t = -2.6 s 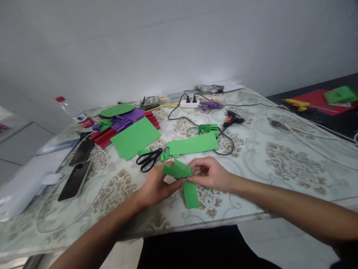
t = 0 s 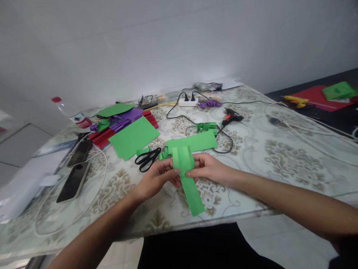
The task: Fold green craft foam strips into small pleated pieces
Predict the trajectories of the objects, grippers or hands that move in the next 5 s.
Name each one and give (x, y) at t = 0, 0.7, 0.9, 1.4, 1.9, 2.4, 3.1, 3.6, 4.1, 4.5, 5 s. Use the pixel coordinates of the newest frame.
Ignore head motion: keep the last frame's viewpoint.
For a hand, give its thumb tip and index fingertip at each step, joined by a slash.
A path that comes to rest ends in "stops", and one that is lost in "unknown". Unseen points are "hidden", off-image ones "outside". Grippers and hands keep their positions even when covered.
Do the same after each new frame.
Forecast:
folded green craft foam strip: (186, 178) (194, 173) (191, 178) (186, 175) (188, 168) (187, 168) (186, 171) (189, 174) (188, 175) (188, 170) (188, 165)
left hand: (183, 170)/(182, 175) (183, 176)/(181, 165) (177, 174)/(182, 173) (175, 174)/(180, 173) (181, 175)/(180, 167) (179, 173)/(179, 169) (176, 172)/(179, 170) (177, 179)/(179, 177) (177, 179)/(180, 179) (179, 172)/(180, 167) (178, 164)/(179, 173)
right hand: (184, 176)/(179, 168) (186, 172)/(187, 164) (188, 172)/(189, 171) (184, 167)/(186, 174) unknown

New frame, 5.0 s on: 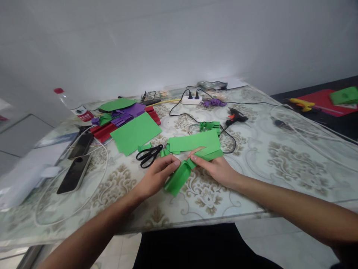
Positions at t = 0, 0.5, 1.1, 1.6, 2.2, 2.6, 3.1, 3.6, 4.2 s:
folded green craft foam strip: (191, 164) (190, 161) (180, 168) (181, 165) (183, 164) (184, 165) (183, 162) (186, 165) (190, 163)
left hand: (181, 162)/(181, 171) (180, 168)/(179, 161) (169, 161)/(175, 160) (172, 161)/(174, 161) (180, 167)/(182, 168) (173, 162)/(171, 164) (181, 166)/(178, 171) (181, 168)/(180, 157) (182, 175)/(183, 160)
right hand: (190, 156)/(189, 158) (192, 157)/(192, 155) (188, 169)/(185, 161) (188, 167)/(187, 166) (189, 167)/(187, 168) (188, 166)/(191, 161) (189, 168)/(198, 158) (187, 170)/(191, 158) (191, 172)/(190, 159)

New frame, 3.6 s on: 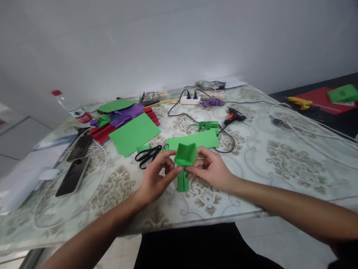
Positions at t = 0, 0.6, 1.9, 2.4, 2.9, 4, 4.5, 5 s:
left hand: (180, 169)/(179, 157) (181, 176)/(181, 161) (183, 167)/(180, 165) (184, 168)/(183, 173) (186, 169)/(182, 169) (186, 170)/(182, 169) (186, 170)/(181, 167) (186, 172)/(181, 165)
right hand: (186, 170)/(189, 158) (189, 172)/(188, 160) (185, 174)/(183, 165) (186, 169)/(184, 167) (188, 169)/(188, 167) (187, 174)/(186, 167) (184, 173)/(185, 167) (184, 174)/(183, 166)

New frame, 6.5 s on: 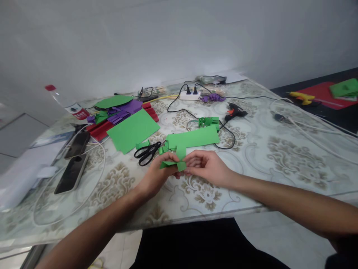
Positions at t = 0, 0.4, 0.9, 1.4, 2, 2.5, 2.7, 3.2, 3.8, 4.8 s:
left hand: (180, 167)/(178, 163) (183, 167)/(177, 161) (187, 169)/(170, 157) (187, 168)/(171, 155) (188, 170)/(173, 155) (188, 171)/(174, 155) (188, 171)/(175, 156) (188, 171)/(173, 156) (185, 169)/(178, 154) (180, 160)/(178, 167)
right hand: (184, 173)/(183, 163) (184, 176)/(182, 163) (186, 163)/(188, 156) (186, 166)/(190, 160) (186, 165)/(188, 158) (186, 165)/(189, 159) (186, 165)/(189, 159) (183, 169)/(188, 169) (185, 163)/(193, 165) (187, 171)/(183, 164)

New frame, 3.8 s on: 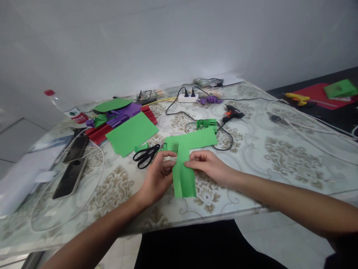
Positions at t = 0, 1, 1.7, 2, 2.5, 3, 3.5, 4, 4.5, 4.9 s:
folded green craft foam strip: (182, 165) (176, 157) (180, 161) (182, 166) (182, 167) (182, 166) (183, 166) (183, 168) (181, 169) (182, 165)
left hand: (183, 171)/(176, 157) (178, 163)/(177, 169) (179, 170)/(178, 168) (179, 169)/(176, 166) (180, 168)/(175, 164) (180, 166)/(167, 155) (185, 167)/(183, 166) (182, 169)/(181, 168) (171, 168)/(178, 173) (174, 165)/(172, 163)
right hand: (183, 166)/(191, 168) (185, 173)/(181, 167) (183, 167)/(187, 165) (183, 168)/(186, 165) (183, 167)/(185, 164) (183, 165)/(188, 159) (183, 166)/(189, 147) (183, 170)/(183, 162) (184, 159)/(184, 169) (182, 168)/(185, 168)

